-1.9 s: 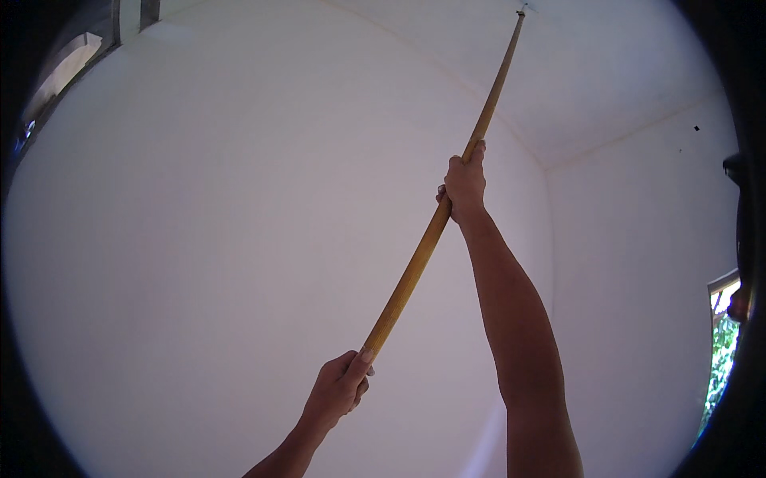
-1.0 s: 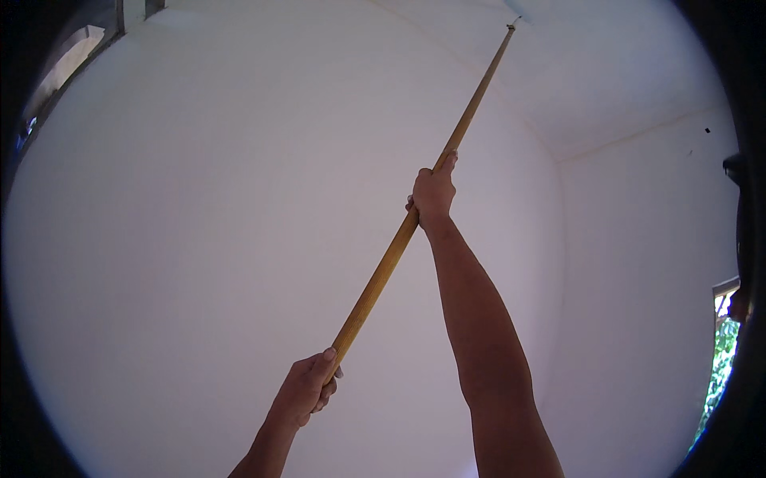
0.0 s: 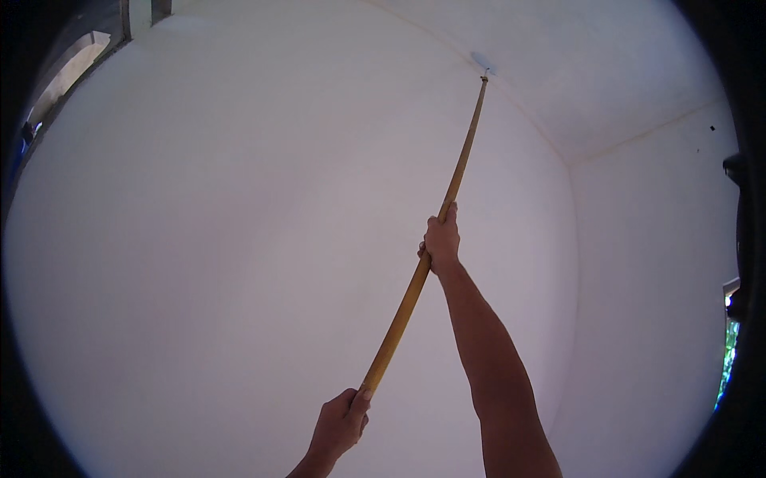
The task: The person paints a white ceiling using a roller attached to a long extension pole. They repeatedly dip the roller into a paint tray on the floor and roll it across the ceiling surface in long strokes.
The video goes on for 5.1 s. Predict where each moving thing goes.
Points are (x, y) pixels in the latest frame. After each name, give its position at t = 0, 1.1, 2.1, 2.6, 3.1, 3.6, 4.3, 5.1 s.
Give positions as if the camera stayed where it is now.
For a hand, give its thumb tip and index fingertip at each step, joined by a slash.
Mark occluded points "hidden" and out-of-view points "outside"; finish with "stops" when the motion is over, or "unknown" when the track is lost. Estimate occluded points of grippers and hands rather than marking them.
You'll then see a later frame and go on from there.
paint roller on long wooden extension pole: (449, 201) (448, 196) (436, 192) (435, 193) (434, 192) (426, 234) (438, 221) (507, 193)
left hand: (367, 391)/(367, 414) (369, 372)/(375, 390) (369, 378)/(373, 399) (368, 379)/(364, 399) (365, 373)/(366, 396) (383, 352)/(385, 367) (401, 349)/(401, 363) (455, 310)/(449, 329)
right hand: (433, 220)/(454, 204) (440, 203)/(469, 179) (423, 218)/(444, 199) (422, 216)/(442, 200) (420, 213)/(441, 199) (424, 244)/(442, 229) (428, 235)/(442, 224) (499, 204)/(512, 196)

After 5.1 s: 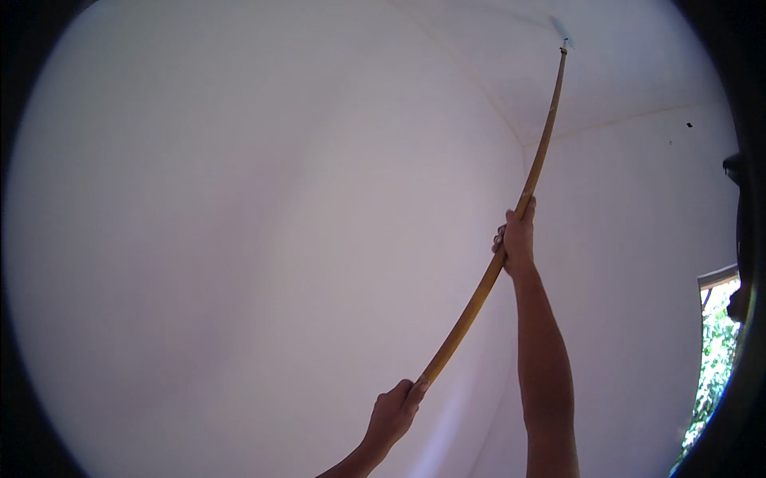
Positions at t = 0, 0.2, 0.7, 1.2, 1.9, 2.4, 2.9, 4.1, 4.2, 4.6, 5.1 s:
paint roller on long wooden extension pole: (527, 195) (539, 186) (528, 183) (527, 181) (527, 173) (525, 173) (518, 173) (528, 166) (529, 168) (516, 193) (643, 473)
left hand: (431, 384)/(422, 406) (444, 369)/(433, 392) (437, 357)/(427, 375) (436, 353)/(433, 372) (444, 354)/(442, 373) (461, 363)/(456, 383) (459, 360)/(454, 381) (449, 347)/(448, 369) (455, 349)/(452, 371) (451, 381)/(434, 396) unknown
right hand: (514, 212)/(533, 199) (522, 200)/(538, 189) (513, 199)/(530, 189) (508, 195)/(528, 180) (499, 191)/(516, 175) (495, 189)/(509, 172) (495, 192)/(508, 177) (498, 181)/(517, 167) (498, 181)/(516, 166) (498, 176)/(517, 170) (731, 204)/(694, 202)

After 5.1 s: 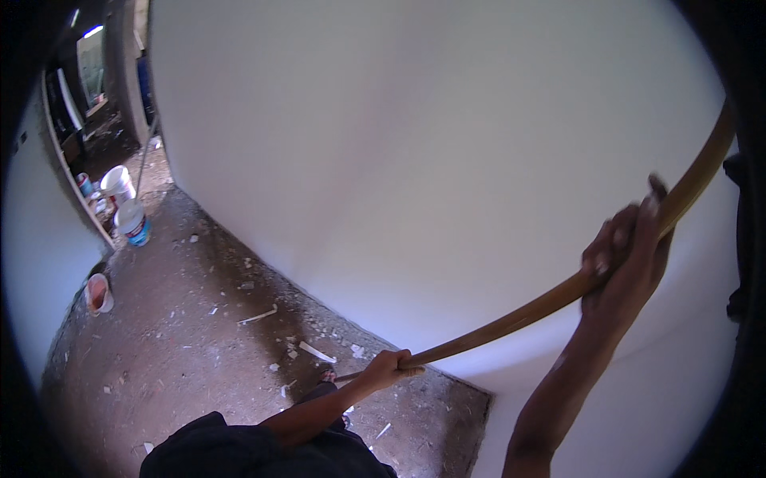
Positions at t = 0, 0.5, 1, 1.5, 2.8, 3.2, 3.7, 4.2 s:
paint roller on long wooden extension pole: (527, 315) (431, 352) (305, 371) (206, 391) hidden hidden hidden hidden
left hand: (423, 369)/(408, 366) (323, 385)/(311, 376) (171, 314)/(171, 315) (146, 311)/(141, 306) unknown
right hand: (643, 198)/(639, 180) (706, 144)/(677, 131) (307, 376)/(380, 339) (215, 441)/(244, 423) unknown

